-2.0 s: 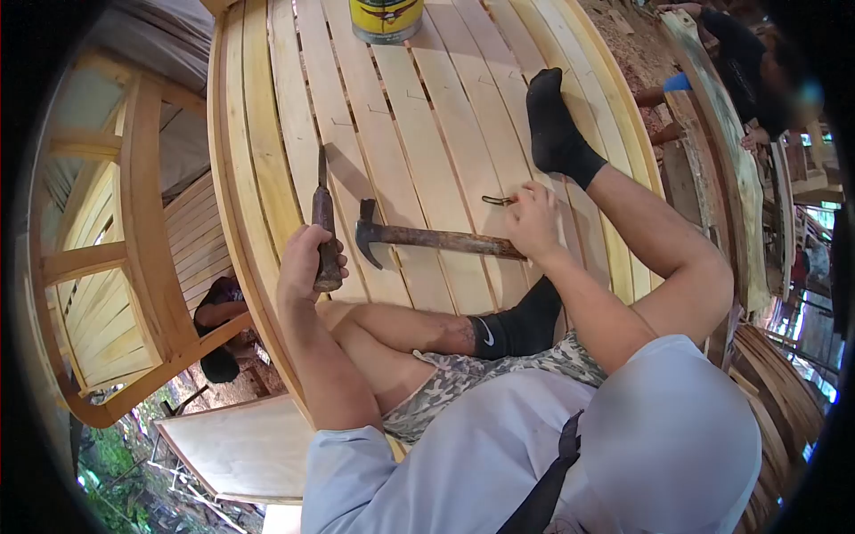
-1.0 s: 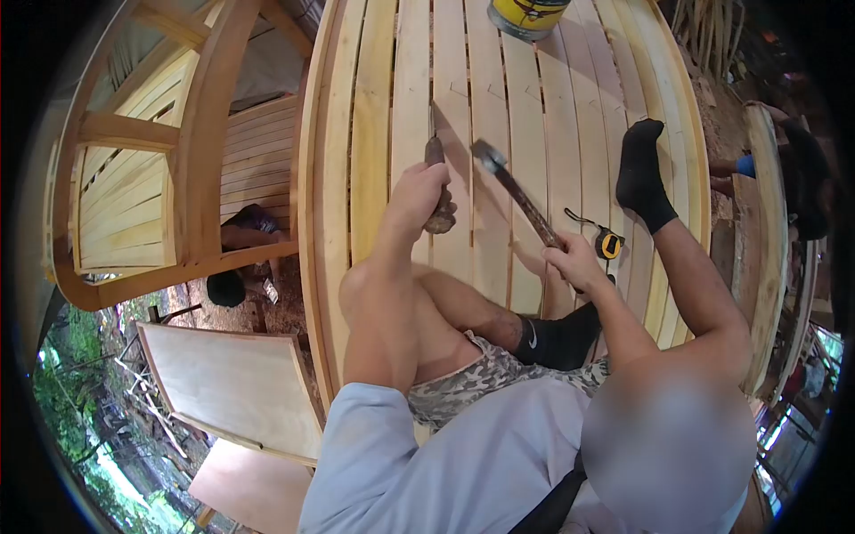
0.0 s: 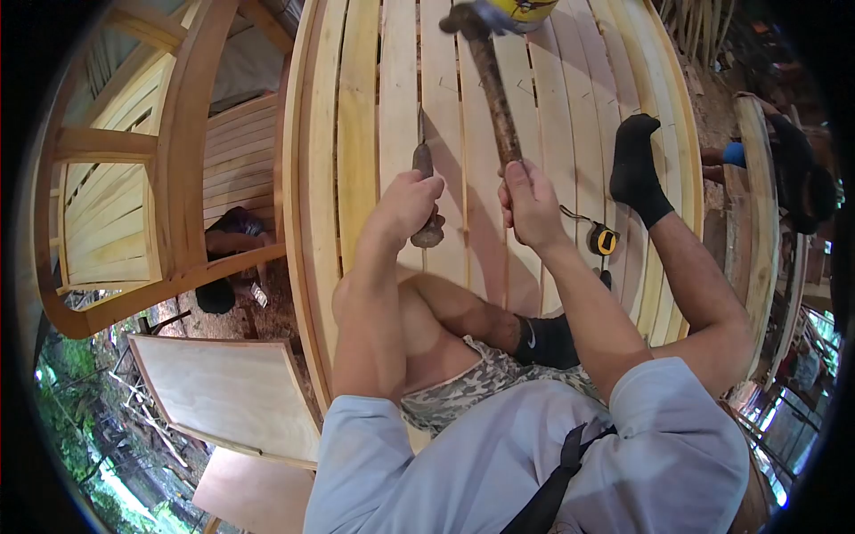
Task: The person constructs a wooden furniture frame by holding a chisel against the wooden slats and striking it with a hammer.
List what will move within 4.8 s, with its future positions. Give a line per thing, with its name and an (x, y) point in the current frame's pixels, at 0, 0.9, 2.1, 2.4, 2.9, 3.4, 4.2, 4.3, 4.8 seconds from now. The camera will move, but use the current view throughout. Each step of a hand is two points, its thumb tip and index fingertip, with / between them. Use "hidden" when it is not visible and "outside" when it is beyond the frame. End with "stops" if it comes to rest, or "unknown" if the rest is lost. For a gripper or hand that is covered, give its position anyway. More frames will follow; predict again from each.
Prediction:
wood-handled chisel: (423, 174) (426, 173) (467, 168) stops
claw hammer: (494, 96) (519, 99) (547, 196) (555, 200) (548, 198) (545, 197) (546, 196) (547, 197) (545, 167)
left hand: (435, 188)/(434, 193) (437, 188)/(435, 193) (467, 189)/(464, 190) (468, 179)/(470, 181) (478, 190)/(475, 189) (489, 192)/(484, 193) stops
right hand: (512, 162)/(502, 182) (501, 173)/(491, 187) (550, 260)/(555, 255) (554, 261)/(557, 263) (549, 258)/(551, 254) (547, 257)/(551, 256) (549, 258)/(550, 254) (550, 259)/(551, 252) (551, 223)/(549, 230)

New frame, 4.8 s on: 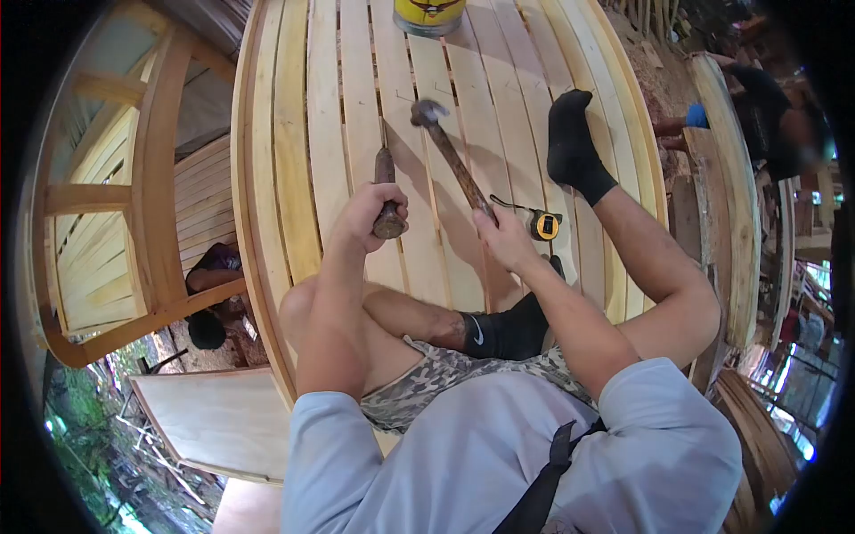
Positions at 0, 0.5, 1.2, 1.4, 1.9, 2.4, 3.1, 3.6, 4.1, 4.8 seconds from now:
wood-handled chisel: (385, 178) (384, 179) (385, 178) (385, 179) (391, 193) (418, 171) (415, 164) stops
claw hammer: (456, 162) (432, 111) (455, 111) (446, 115) (485, 174) (491, 195) (492, 196) (485, 200) (487, 196) (493, 200)
left hand: (403, 195)/(399, 195) (404, 197)/(396, 196) (402, 197)/(398, 196) (398, 197)/(394, 196) (411, 207)/(405, 207) (428, 186)/(422, 188) (426, 181)/(421, 184) (423, 180)/(420, 182) (421, 177)/(419, 181) (427, 182)/(422, 185)
right hand: (476, 215)/(480, 222) (463, 157)/(462, 166) (466, 160)/(467, 179) (465, 159)/(470, 180) (482, 230)/(488, 241) (482, 248)/(491, 264) (482, 246)/(494, 264) (476, 253)/(480, 258) (489, 256)/(494, 254) (485, 259)/(500, 274)

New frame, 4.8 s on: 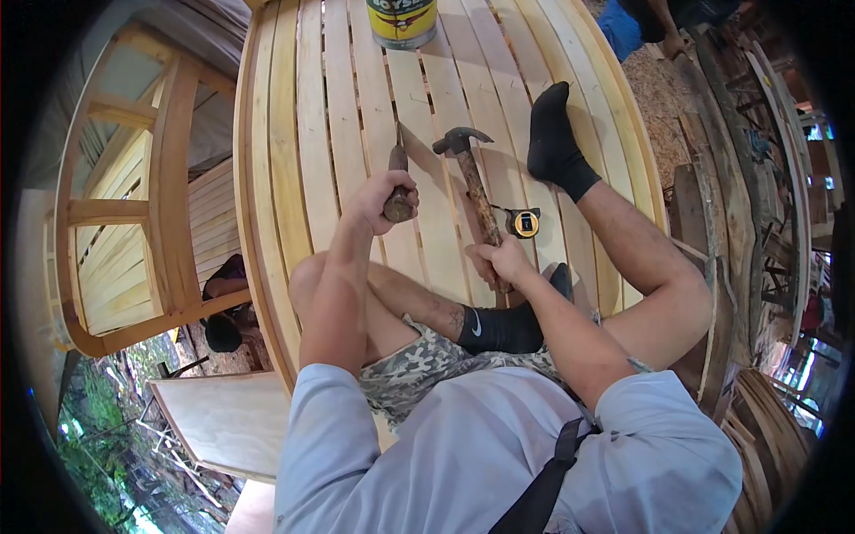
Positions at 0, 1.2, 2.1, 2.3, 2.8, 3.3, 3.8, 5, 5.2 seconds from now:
wood-handled chisel: (398, 168) (397, 170) (395, 173) (392, 171) (404, 190) (416, 210) (348, 224) (303, 286) (303, 286)
claw hammer: (477, 194) (437, 125) (439, 130) (462, 167) (486, 194) (489, 208) (481, 219) (305, 147) (291, 133)
left hand: (412, 180)/(408, 184) (411, 184)/(406, 184) (404, 185)/(402, 186) (394, 184)/(394, 184) (414, 208)/(413, 210) (430, 229)/(428, 227) (362, 270)/(360, 258) (250, 300)/(267, 313) (249, 301)/(267, 312)
right hand: (473, 249)/(487, 262) (451, 182)/(459, 176) (462, 188)/(467, 183) (477, 229)/(481, 221) (487, 252)/(489, 248) (486, 261)/(499, 243) (469, 238)/(475, 245) (321, 170)/(332, 178) (308, 166)/(326, 178)

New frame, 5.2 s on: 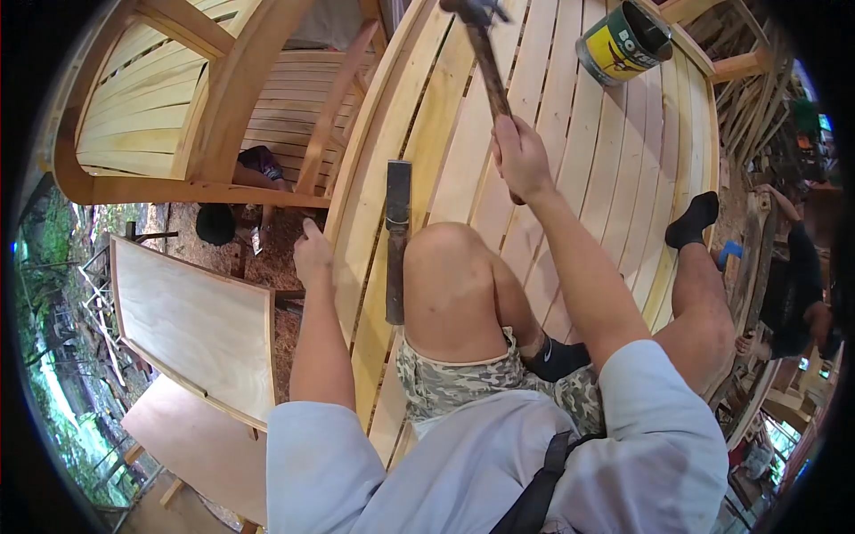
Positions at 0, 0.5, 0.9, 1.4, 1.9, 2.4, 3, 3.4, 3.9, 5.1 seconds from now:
claw hammer: (493, 80) (517, 128) (532, 132) (531, 130) (554, 153) (713, 186) (614, 170) (734, 188) (702, 205) (722, 173)
left hand: (306, 218)/(312, 238) (301, 225)/(306, 241) (302, 226)/(306, 239) (302, 226)/(307, 239) (301, 226)/(306, 239) (372, 235)/(335, 233) (373, 235)/(334, 242) (374, 234)/(335, 242) (371, 234)/(334, 239) (555, 199)/(522, 183)
right hand: (494, 126)/(493, 147) (496, 122)/(493, 147) (495, 130)/(494, 153) (499, 128)/(496, 143) (502, 142)/(503, 164) (562, 139)/(543, 158) (528, 145)/(526, 178) (609, 148)/(578, 165) (564, 166)/(554, 183) (591, 167)/(578, 184)

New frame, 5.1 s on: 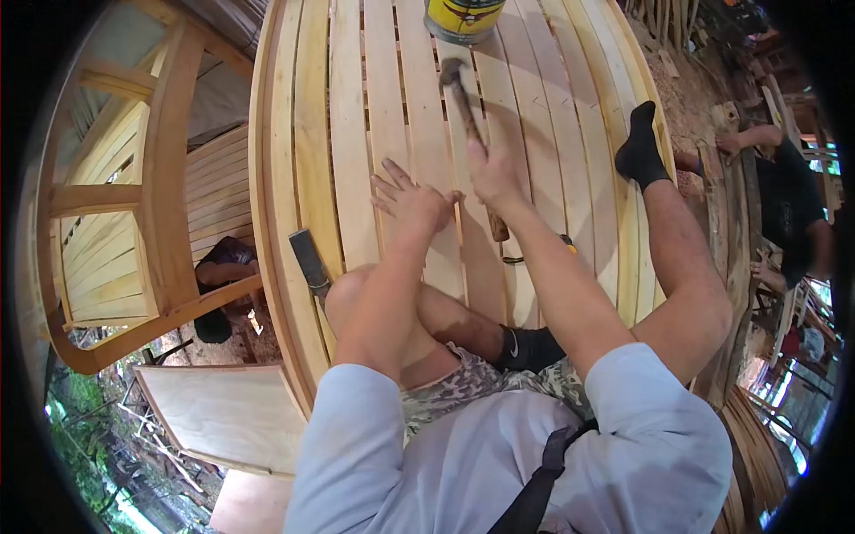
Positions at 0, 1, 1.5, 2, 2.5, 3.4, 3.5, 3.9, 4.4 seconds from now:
wood-handled chisel: (314, 271) (314, 271) (314, 271) (314, 271) (314, 271) (312, 255) (313, 237) (316, 219) (316, 219)
claw hammer: (470, 129) (639, 147) (625, 173) (678, 177) (631, 216) (564, 418) (564, 418) (511, 352) (489, 223)
yellow and black tape measure: (568, 246) (568, 246) (568, 246) (568, 246) (568, 246) (512, 233) (466, 222) (424, 207) (424, 207)
left hand: (456, 194)/(422, 192) (499, 224)/(473, 207) (501, 219)/(475, 212) (501, 225)/(495, 222) (501, 228)/(486, 218) (341, 290)/(329, 301) (336, 267)/(323, 272) (343, 396)/(323, 398) (331, 426)/(325, 441)
right hand: (473, 146)/(472, 168) (540, 136)/(520, 150) (509, 154)/(504, 168) (548, 151)/(535, 164) (535, 159)/(531, 189) (497, 250)/(507, 228) (459, 243)/(468, 215) (456, 233)/(483, 209) (518, 225)/(531, 214)

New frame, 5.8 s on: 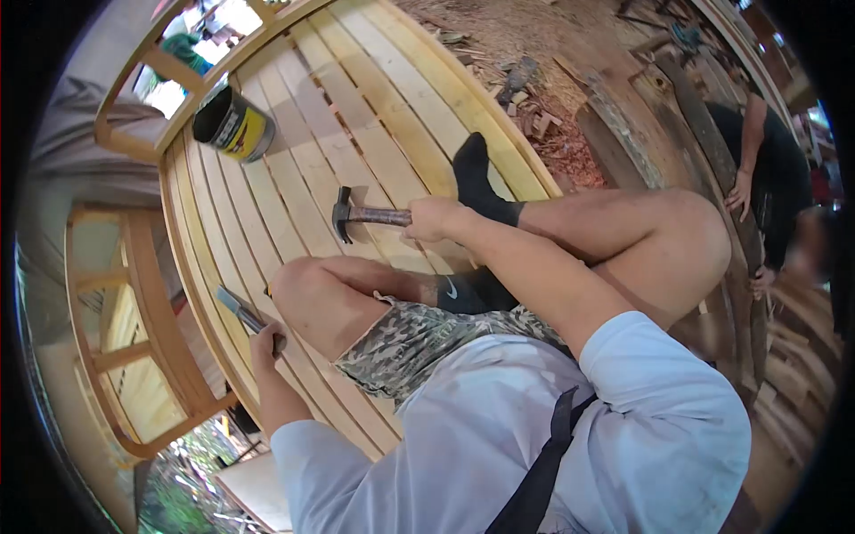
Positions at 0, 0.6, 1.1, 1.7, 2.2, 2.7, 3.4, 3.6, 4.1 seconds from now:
wood-handled chisel: (252, 322) (247, 230) (306, 231) (327, 241) (330, 243) (332, 241) (497, 146) (505, 126) (487, 126)
claw hammer: (378, 215) (364, 252) (342, 256) (332, 196) (394, 201) (380, 201) (514, 52) (512, 55) (510, 58)
left hand: (273, 326)/(274, 332) (247, 239)/(256, 237) (327, 256)/(320, 252) (338, 235)/(339, 237) (328, 239)/(330, 239) (351, 253)/(350, 254) (515, 166)/(508, 164) (524, 142)/(521, 143) (497, 128)/(496, 130)
right hand: (411, 233)/(419, 221) (428, 237)/(434, 220) (437, 245)/(447, 234) (425, 217)/(441, 214) (432, 237)/(435, 229) (426, 230)/(436, 226) (512, 114)/(522, 110) (507, 131)/(517, 121) (507, 131)/(520, 126)

